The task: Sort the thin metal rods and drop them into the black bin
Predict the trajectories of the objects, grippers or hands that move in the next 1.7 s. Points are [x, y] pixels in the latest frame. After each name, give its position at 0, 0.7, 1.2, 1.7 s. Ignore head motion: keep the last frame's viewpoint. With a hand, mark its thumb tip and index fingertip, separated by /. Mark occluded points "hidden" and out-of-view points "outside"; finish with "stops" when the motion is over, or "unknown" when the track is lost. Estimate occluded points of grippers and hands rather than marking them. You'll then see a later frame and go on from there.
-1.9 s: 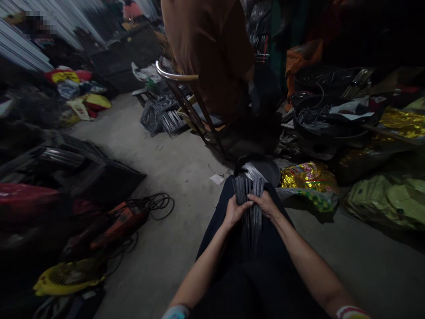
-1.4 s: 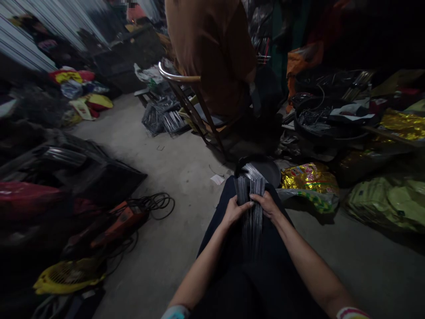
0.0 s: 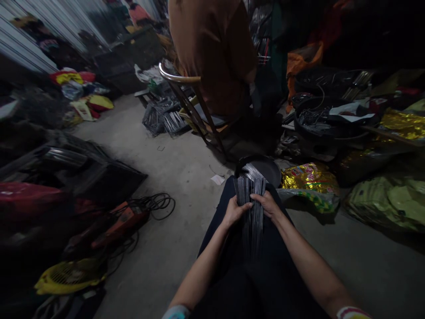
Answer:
bundle of thin metal rods: [250, 206] [249, 206] [249, 207] [237, 210]
left hand: [253, 203]/[250, 196] [254, 204]/[251, 196] [255, 204]/[252, 196] [241, 205]/[242, 202]
right hand: [251, 195]/[250, 193] [250, 195]/[250, 194] [250, 195]/[251, 194] [252, 225]/[255, 231]

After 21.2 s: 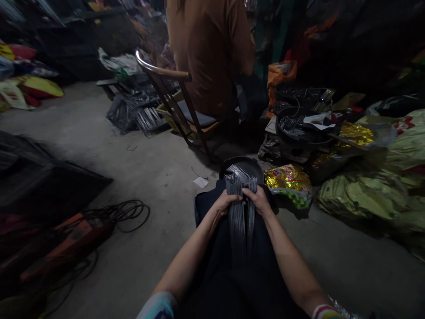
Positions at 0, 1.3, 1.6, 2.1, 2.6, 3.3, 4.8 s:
bundle of thin metal rods: [238, 211] [239, 211] [238, 211] [238, 212] [235, 215] [228, 222] hidden
small bundle of thin metal rods: hidden hidden hidden hidden hidden [249, 221] [240, 163]
left hand: [242, 199]/[243, 193] [244, 199]/[245, 189] [244, 199]/[244, 189] [245, 200]/[243, 191] [243, 204]/[242, 193] [235, 209]/[234, 201] unknown
right hand: [244, 189]/[246, 188] [243, 190]/[246, 190] [246, 189]/[245, 186] [243, 190]/[243, 187] [240, 193]/[242, 194] [244, 198]/[245, 196] [241, 169]/[240, 169]

